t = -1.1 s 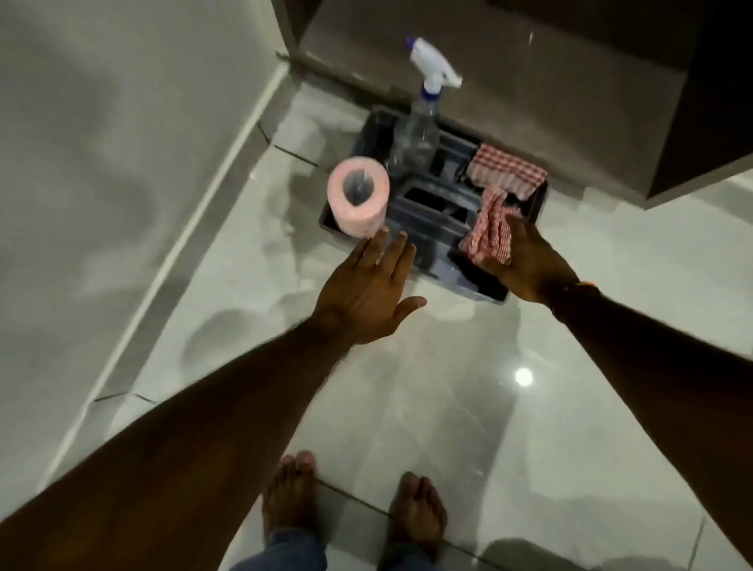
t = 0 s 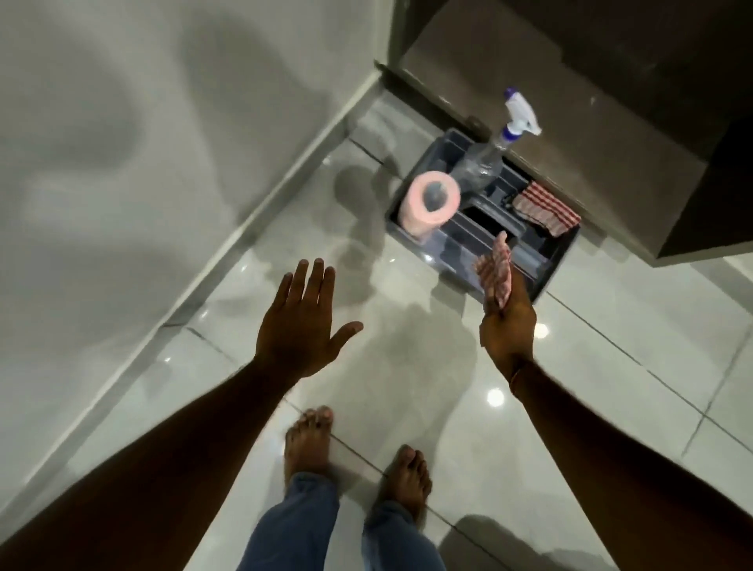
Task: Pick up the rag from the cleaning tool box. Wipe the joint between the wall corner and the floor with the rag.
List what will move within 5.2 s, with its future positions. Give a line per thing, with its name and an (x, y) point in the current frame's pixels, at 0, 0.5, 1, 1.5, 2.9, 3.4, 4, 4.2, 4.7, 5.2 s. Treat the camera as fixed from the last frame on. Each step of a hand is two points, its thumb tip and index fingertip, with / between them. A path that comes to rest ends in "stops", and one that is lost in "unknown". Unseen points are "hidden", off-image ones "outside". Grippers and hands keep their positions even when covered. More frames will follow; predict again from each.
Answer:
red and white checkered rag: (502, 268) (322, 246) (329, 216) (355, 161) (280, 238) (358, 151) (234, 295) (249, 278) (232, 295) (318, 197)
left hand: (358, 320)/(322, 275) (251, 354)/(217, 330) (269, 348)/(235, 325) (267, 353)/(237, 327) (254, 347)/(218, 323) (251, 341)/(214, 319) (252, 345)/(214, 323) (252, 346)/(210, 327) stops
right hand: (491, 307)/(502, 266) (341, 273)/(325, 236) (299, 238)/(323, 211) (327, 178)/(340, 166) (268, 260)/(267, 242) (332, 158)/(353, 139) (232, 327)/(212, 305) (239, 301)/(229, 279) (225, 326)/(209, 306) (306, 217)/(306, 194)

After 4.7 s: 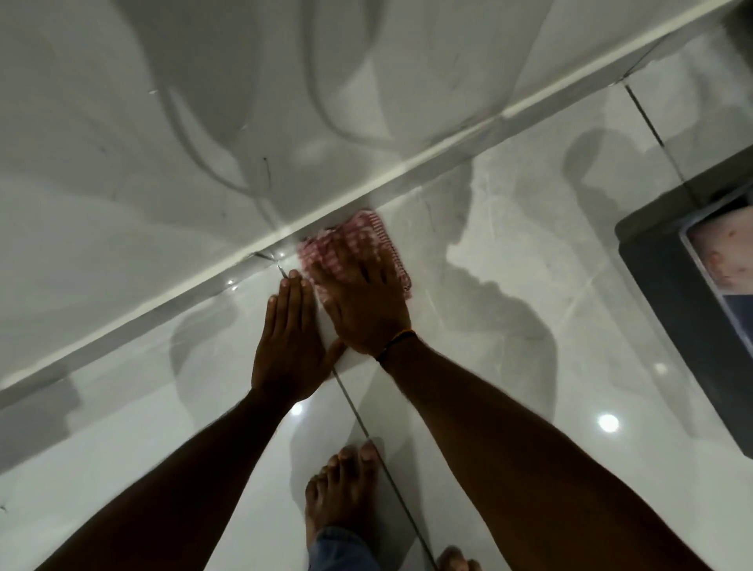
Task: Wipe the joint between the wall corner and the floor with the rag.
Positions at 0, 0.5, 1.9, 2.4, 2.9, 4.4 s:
red and white checkered rag: (355, 250) (539, 155) (345, 255) (494, 179) (633, 112) (651, 101)
left hand: (346, 336)/(300, 283) (348, 330)/(300, 279) (329, 339)/(289, 294) (340, 315)/(297, 271) (344, 320)/(294, 270) (332, 325)/(284, 278)
right hand: (328, 290)/(319, 252) (506, 180)/(517, 145) (327, 292)/(309, 259) (464, 208)/(466, 176) (595, 101)/(608, 102) (601, 92)/(647, 69)

